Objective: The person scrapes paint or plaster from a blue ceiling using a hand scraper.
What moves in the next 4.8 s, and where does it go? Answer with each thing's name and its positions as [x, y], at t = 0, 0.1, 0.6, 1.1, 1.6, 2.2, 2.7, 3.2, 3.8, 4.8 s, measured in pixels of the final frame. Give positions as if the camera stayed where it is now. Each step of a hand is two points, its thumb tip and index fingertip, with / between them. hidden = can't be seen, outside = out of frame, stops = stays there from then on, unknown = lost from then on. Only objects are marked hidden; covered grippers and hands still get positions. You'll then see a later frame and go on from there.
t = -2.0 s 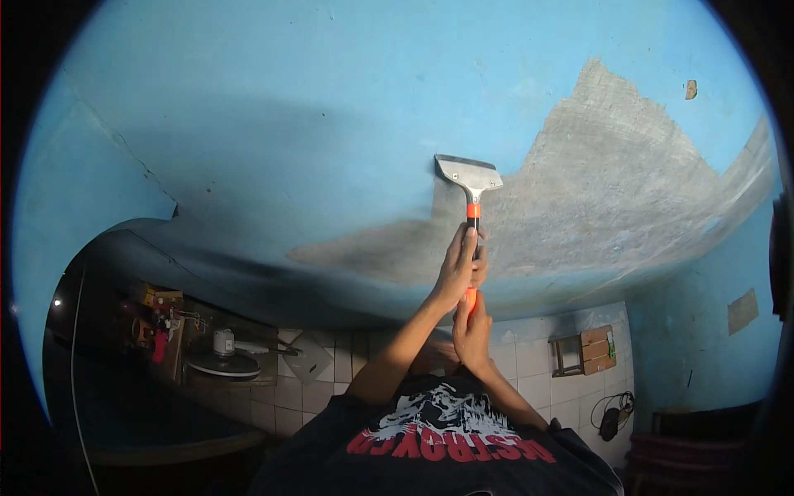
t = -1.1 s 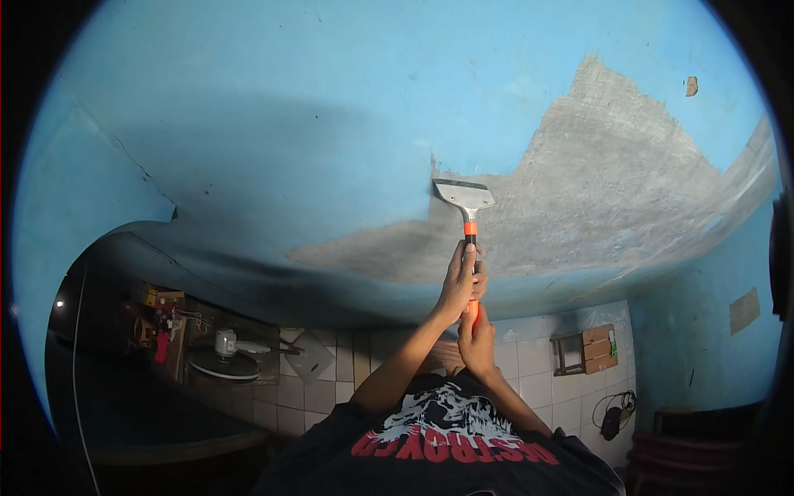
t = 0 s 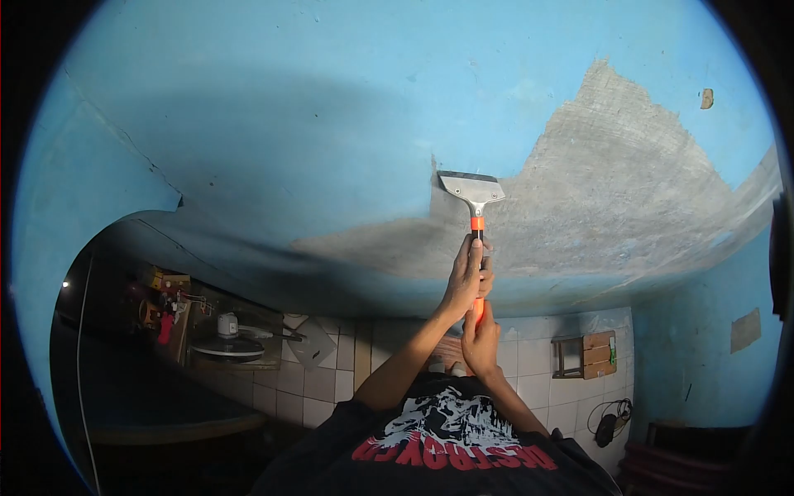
hand scraper with orange and black handle: [478, 224] [477, 225] [476, 230] [476, 224] [454, 274] [450, 259] [456, 252] stops
left hand: [478, 242]/[490, 252] [477, 244]/[489, 254] [477, 245]/[489, 255] [478, 242]/[489, 253] [459, 277]/[469, 280] [452, 261]/[456, 271] [453, 256]/[460, 270] [457, 260]/[462, 273] [457, 259]/[461, 265] [457, 257]/[460, 263]
right hand: [469, 309]/[470, 309] [468, 310]/[469, 310] [467, 311]/[470, 315] [471, 305]/[471, 311] [456, 336]/[462, 338] [448, 313]/[443, 328] [448, 311]/[447, 318] [452, 316]/[452, 321] [447, 316]/[450, 315] [449, 312]/[449, 315]

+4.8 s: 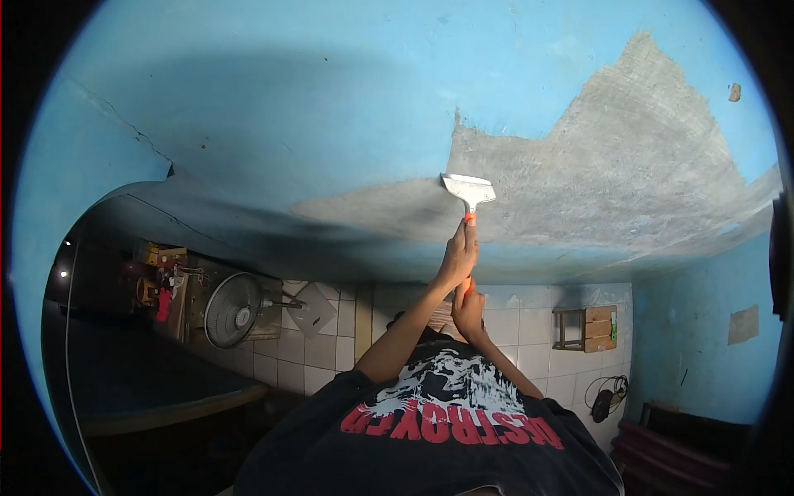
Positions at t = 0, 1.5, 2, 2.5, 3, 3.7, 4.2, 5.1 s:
left hand: [474, 222]/[475, 228] [472, 225]/[475, 241] [471, 226]/[474, 242] [472, 223]/[476, 241] [473, 216]/[476, 236] [475, 239]/[473, 231] [472, 223]/[475, 235] [471, 227]/[474, 240]

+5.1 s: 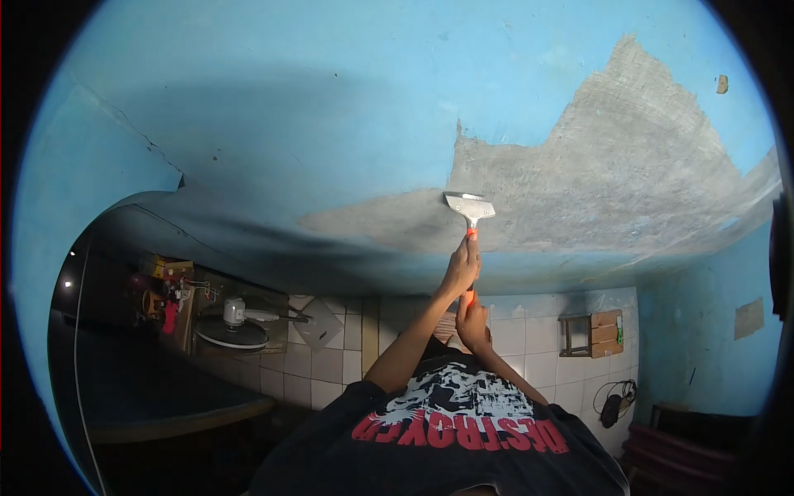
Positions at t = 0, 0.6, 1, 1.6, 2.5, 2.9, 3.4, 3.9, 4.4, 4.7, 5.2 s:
hand scraper with orange and black handle: [471, 232] [479, 212] [477, 213] [475, 229] [476, 228] [476, 227] [481, 215] [480, 200] [478, 215] stops
left hand: [475, 235]/[478, 248] [483, 223]/[484, 233] [481, 220]/[483, 236] [480, 231]/[483, 243] [482, 230]/[486, 239] [483, 229]/[485, 238] [486, 219]/[488, 232] [486, 211]/[488, 224] [482, 226]/[486, 239] stops
right hand: [461, 291]/[464, 295] [464, 282]/[463, 286] [467, 281]/[466, 289] [466, 290]/[466, 296] [471, 289]/[471, 296] [470, 289]/[470, 296] [471, 284]/[470, 292] [471, 276]/[470, 284] [468, 288]/[468, 294] stops

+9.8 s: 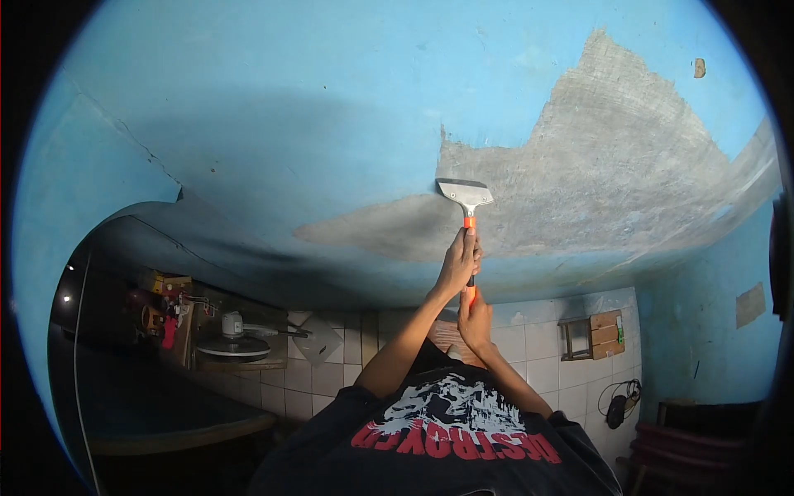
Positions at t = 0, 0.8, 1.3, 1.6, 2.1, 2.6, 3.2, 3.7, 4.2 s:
hand scraper with orange and black handle: [469, 223] [471, 202] [469, 214] [471, 196] [468, 212] [470, 214] [468, 217] [473, 194] [469, 202]
left hand: [472, 228]/[477, 246] [473, 210]/[476, 233] [472, 218]/[475, 239] unknown

